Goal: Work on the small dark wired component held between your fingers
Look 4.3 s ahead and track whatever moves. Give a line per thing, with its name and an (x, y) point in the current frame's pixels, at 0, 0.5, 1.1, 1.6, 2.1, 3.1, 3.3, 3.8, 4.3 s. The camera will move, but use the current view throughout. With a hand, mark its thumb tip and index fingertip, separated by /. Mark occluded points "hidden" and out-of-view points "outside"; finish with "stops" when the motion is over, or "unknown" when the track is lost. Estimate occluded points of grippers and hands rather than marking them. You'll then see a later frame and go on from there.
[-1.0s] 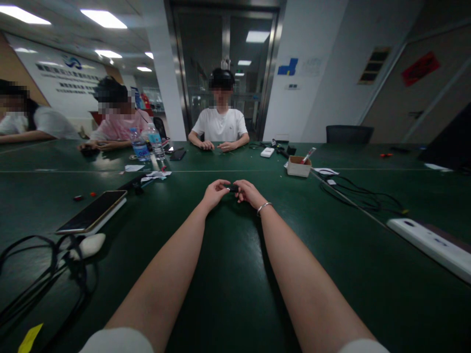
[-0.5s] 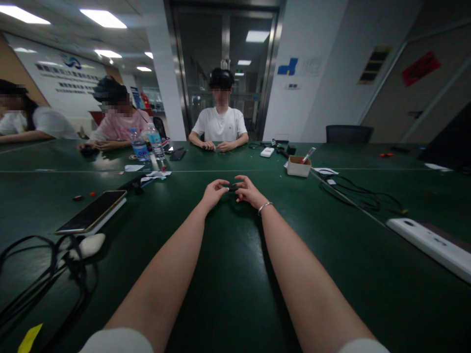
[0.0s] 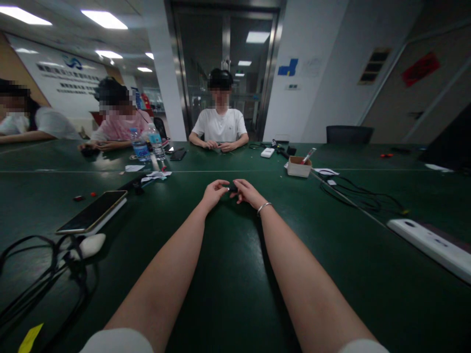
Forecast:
small black wired component: (233, 188) (233, 188) (233, 187) (232, 188) (232, 188) (232, 189) (233, 187) (232, 198) (225, 204)
left hand: (228, 189)/(229, 184) (227, 189)/(228, 184) (226, 188)/(227, 183) (225, 188)/(226, 183) (226, 187)/(226, 182) (225, 187)/(226, 182) (225, 187)/(226, 182) (224, 187)/(226, 182) (218, 182)/(220, 180)
right hand: (234, 186)/(235, 181) (235, 188)/(237, 176) (235, 189)/(238, 177) (236, 188)/(238, 177) (236, 188)/(235, 179) (237, 186)/(235, 181) (237, 188)/(236, 180) (234, 188)/(234, 184) (224, 204)/(228, 200)

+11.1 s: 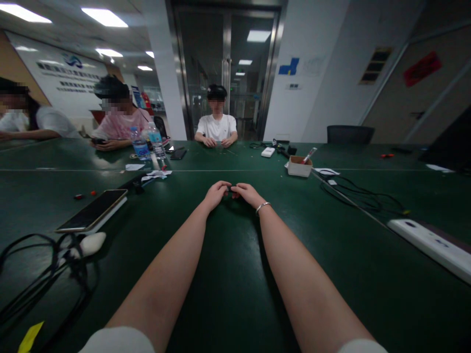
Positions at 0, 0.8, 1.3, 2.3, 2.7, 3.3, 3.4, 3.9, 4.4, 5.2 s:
right hand: (231, 188)/(234, 193) (231, 184)/(233, 193) (232, 187)/(234, 183) (236, 185)/(234, 181) (236, 183)/(236, 181) (237, 184)/(237, 179) (237, 184)/(236, 181) (237, 186)/(237, 180) (237, 184)/(237, 180) (236, 183)/(235, 183)

